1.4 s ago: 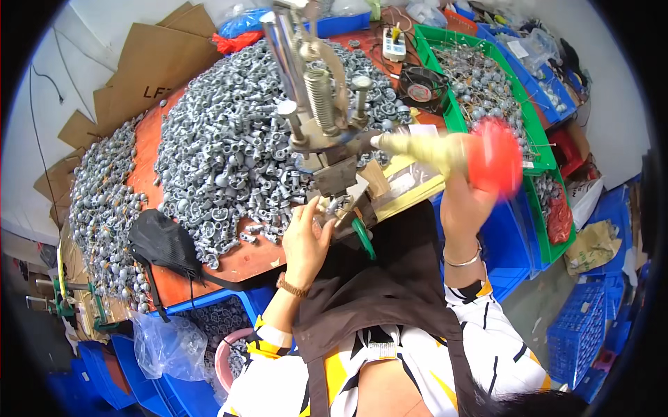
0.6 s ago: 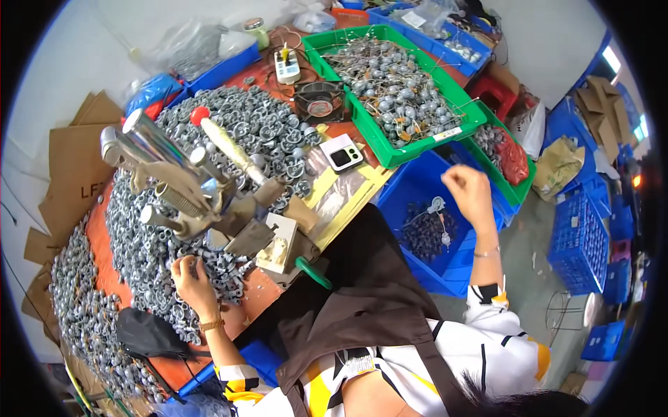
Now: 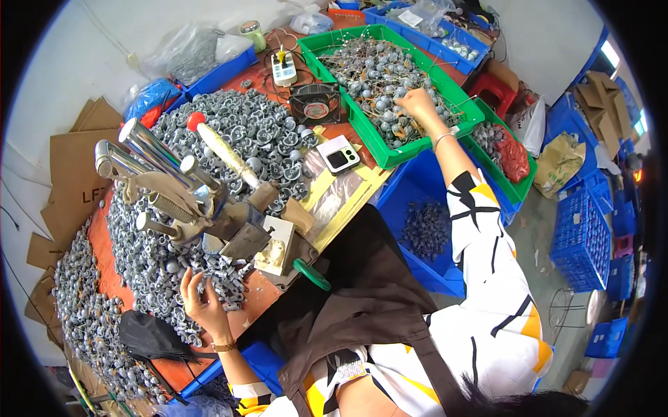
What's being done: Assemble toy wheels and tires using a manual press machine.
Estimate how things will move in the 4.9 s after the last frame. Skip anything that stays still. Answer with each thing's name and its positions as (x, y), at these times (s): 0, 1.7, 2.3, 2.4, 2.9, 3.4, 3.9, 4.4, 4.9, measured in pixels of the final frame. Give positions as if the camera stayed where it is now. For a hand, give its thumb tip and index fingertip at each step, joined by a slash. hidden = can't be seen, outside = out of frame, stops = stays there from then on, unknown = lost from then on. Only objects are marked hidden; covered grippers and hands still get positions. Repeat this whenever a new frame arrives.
wire with grey ball: (400, 94) (374, 255) (319, 274) (302, 272) (301, 280) (299, 281) (336, 282) (292, 261) (311, 257)
grey plastic half shell: (200, 284) (249, 262) (271, 252) (271, 252) (271, 252) (271, 252) (271, 252) hidden hidden
grey plastic half shell: hidden hidden (247, 266) (268, 267) (276, 269) (290, 274) (312, 256) (279, 260) (276, 252)
left hand: (208, 282)/(202, 275) (259, 259)/(254, 262) (244, 270)/(236, 257) (260, 274)/(254, 257) (275, 279)/(263, 264) (289, 285)/(281, 266) (259, 293)/(258, 285) (281, 274)/(273, 267) (275, 262)/(269, 256)
right hand: (397, 99)/(405, 105) (368, 222)/(357, 224) (321, 277)/(325, 284) (306, 279)/(318, 289) (302, 282)/(316, 294) (297, 284)/(305, 292) (308, 260)/(304, 259) (286, 263)/(287, 261) (292, 193)/(290, 192)

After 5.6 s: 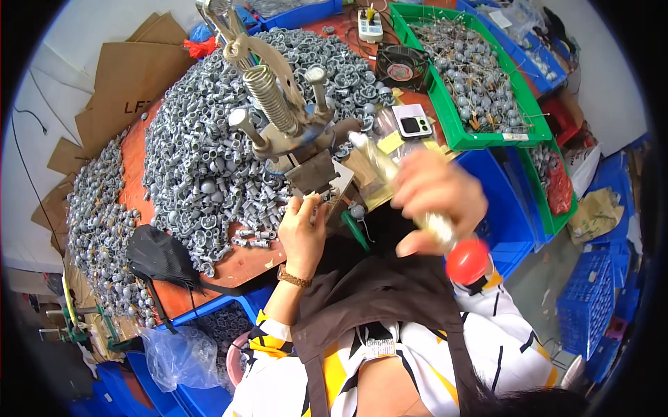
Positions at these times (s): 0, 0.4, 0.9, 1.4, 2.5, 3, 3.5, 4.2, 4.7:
press lever with red knob: (412, 198) (306, 63) stops
wire with grey ball: (357, 212) (339, 206) (493, 212) hidden hidden hidden hidden hidden hidden
wire with grey ball: hidden hidden hidden (492, 60) (365, 233) (320, 233) (339, 247) (335, 221) hidden
grey plastic half shell: (323, 197) (330, 196) (493, 192) hidden hidden hidden hidden hidden hidden
grey plastic half shell: hidden hidden hidden (285, 198) (329, 194) (329, 194) (329, 194) (329, 194) hidden
grey plastic half shell: hidden hidden hidden hidden (278, 191) (302, 204) (325, 236) (329, 219) (324, 200)
left hand: (326, 208)/(320, 200) (276, 198)/(271, 184) (269, 191)/(265, 181) (288, 207)/(280, 193) (281, 193)/(275, 186) (305, 218)/(295, 210) (325, 244)/(328, 230) (333, 227)/(327, 216) (326, 204)/(318, 197)
right hand: (397, 250)/(413, 209) (345, 208)/(347, 199) (511, 153)/(511, 155) (507, 35)/(499, 36) (378, 239)/(369, 249) (331, 233)/(327, 248) (337, 240)/(329, 255) (336, 217)/(337, 214) (338, 207)/(346, 206)

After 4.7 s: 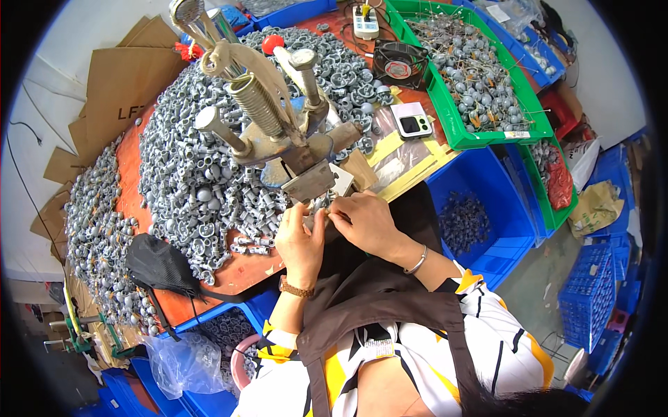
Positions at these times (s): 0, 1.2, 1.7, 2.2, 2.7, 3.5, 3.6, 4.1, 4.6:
wire with grey ball: hidden (360, 223) (464, 182) hidden hidden hidden hidden hidden hidden
wire with grey ball: hidden hidden hidden (459, 85) (489, 154) (410, 213) (386, 231) (349, 228) (353, 231)
grey plastic half shell: (320, 205) (323, 204) (458, 172) hidden hidden hidden hidden hidden hidden
grey plastic half shell: hidden hidden hidden (234, 226) (321, 203) (324, 202) (324, 202) (324, 202) hidden
left hand: (322, 210)/(313, 204) (232, 226)/(221, 217) (226, 224)/(217, 218) (242, 230)/(229, 215) (324, 212)/(316, 199) (277, 205)/(268, 189) (273, 204)/(264, 192) (310, 227)/(300, 211) (312, 229)/(296, 208)
right hand: (334, 213)/(342, 211) (356, 183)/(362, 167) (473, 180)/(476, 177) (456, 63)/(454, 69) (519, 111)/(506, 129) (411, 230)/(400, 226) (397, 241)/(394, 242) (368, 236)/(378, 238) (371, 240)/(382, 244)

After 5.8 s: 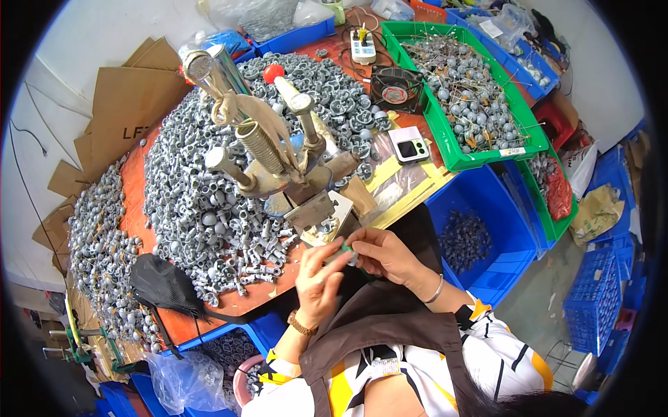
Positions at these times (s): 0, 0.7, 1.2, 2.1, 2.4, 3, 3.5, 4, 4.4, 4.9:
press lever with red knob: (292, 98) (292, 98) (292, 98) (412, 229) (299, 107) stops
wire with grey ball: (356, 260) (334, 240) (333, 231) (338, 233) (338, 229) (468, 233) hidden hidden hidden hidden
wire with grey ball: hidden hidden hidden hidden hidden hidden hidden (441, 92) (476, 67) (450, 172)
grey plastic half shell: (350, 255) (322, 235) (326, 227) (325, 226) (327, 226) (460, 200) hidden hidden hidden hidden
grey plastic half shell: hidden hidden hidden hidden hidden hidden hidden hidden (221, 246) (305, 235)
left hand: (343, 270)/(350, 254) (326, 247)/(318, 237) (324, 238)/(320, 229) (323, 242)/(313, 230) (261, 268)/(225, 256) (266, 257)/(233, 245) (230, 267)/(219, 258) (226, 258)/(217, 251) (235, 248)/(222, 235) (310, 240)/(302, 224)
right hand: (357, 242)/(351, 244) (334, 243)/(335, 232) (344, 225)/(350, 223) (384, 242)/(398, 218) (349, 232)/(354, 222) (478, 209)/(482, 204) (470, 162)/(471, 159) (445, 82)/(450, 81) (488, 58)/(487, 65) (484, 132)/(479, 102)

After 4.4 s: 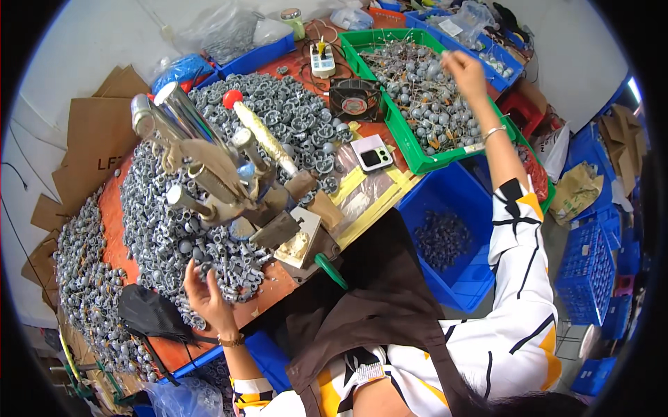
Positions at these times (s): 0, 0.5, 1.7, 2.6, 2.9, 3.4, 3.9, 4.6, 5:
wire with grey ball: (434, 69) (409, 178) (341, 261) (309, 265) (308, 263) (312, 270) (348, 273) (306, 255) (298, 250)
grey plastic half shell: (200, 271) (278, 252) (297, 242) (297, 242) (297, 242) hidden hidden hidden hidden
grey plastic half shell: hidden hidden hidden (267, 257) (283, 255) (301, 262) (323, 256) (301, 253) (290, 248)
left hand: (214, 271)/(200, 260) (284, 257)/(275, 243) (253, 241)/(249, 234) (277, 258)/(267, 244) (283, 262)/(280, 248) (293, 266)/(292, 253) (289, 280)/(291, 265) (307, 266)/(298, 257) (295, 253)/(287, 249)
right hand: (445, 59)/(445, 65) (441, 133)/(434, 105) (360, 260)/(356, 259) (328, 265)/(335, 266) (325, 265)/(335, 267) (325, 273)/(337, 273) (329, 244)/(327, 248) (302, 257)/(302, 249) (306, 254)/(301, 237)

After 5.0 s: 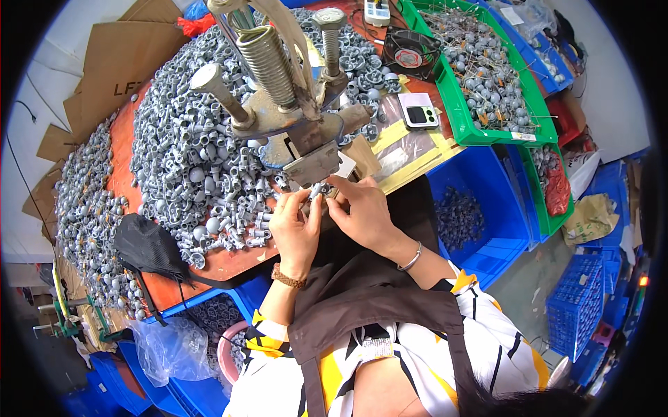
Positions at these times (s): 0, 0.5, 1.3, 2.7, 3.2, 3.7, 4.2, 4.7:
wire with grey ball: (328, 195) (335, 201) (342, 205) hidden hidden hidden hidden hidden
wire with grey ball: hidden hidden hidden (491, 68) (475, 137) (439, 224) (422, 267) (368, 230)
grey plastic half shell: hidden hidden hidden hidden (269, 189) (324, 188) stops
left hand: (318, 198)/(311, 193) (319, 200)/(316, 187) (268, 225)/(246, 207) (276, 179)/(275, 167) (280, 192)/(269, 185) (323, 195)/(317, 186) (270, 170)/(268, 156) (286, 189)/(278, 183)
right hand: (331, 201)/(329, 181) (350, 75)/(340, 68) (373, 138)/(380, 130) (501, 66)/(495, 75) (453, 152)/(465, 160) (442, 219)/(445, 218) (421, 221)/(421, 222) (377, 237)/(370, 238)

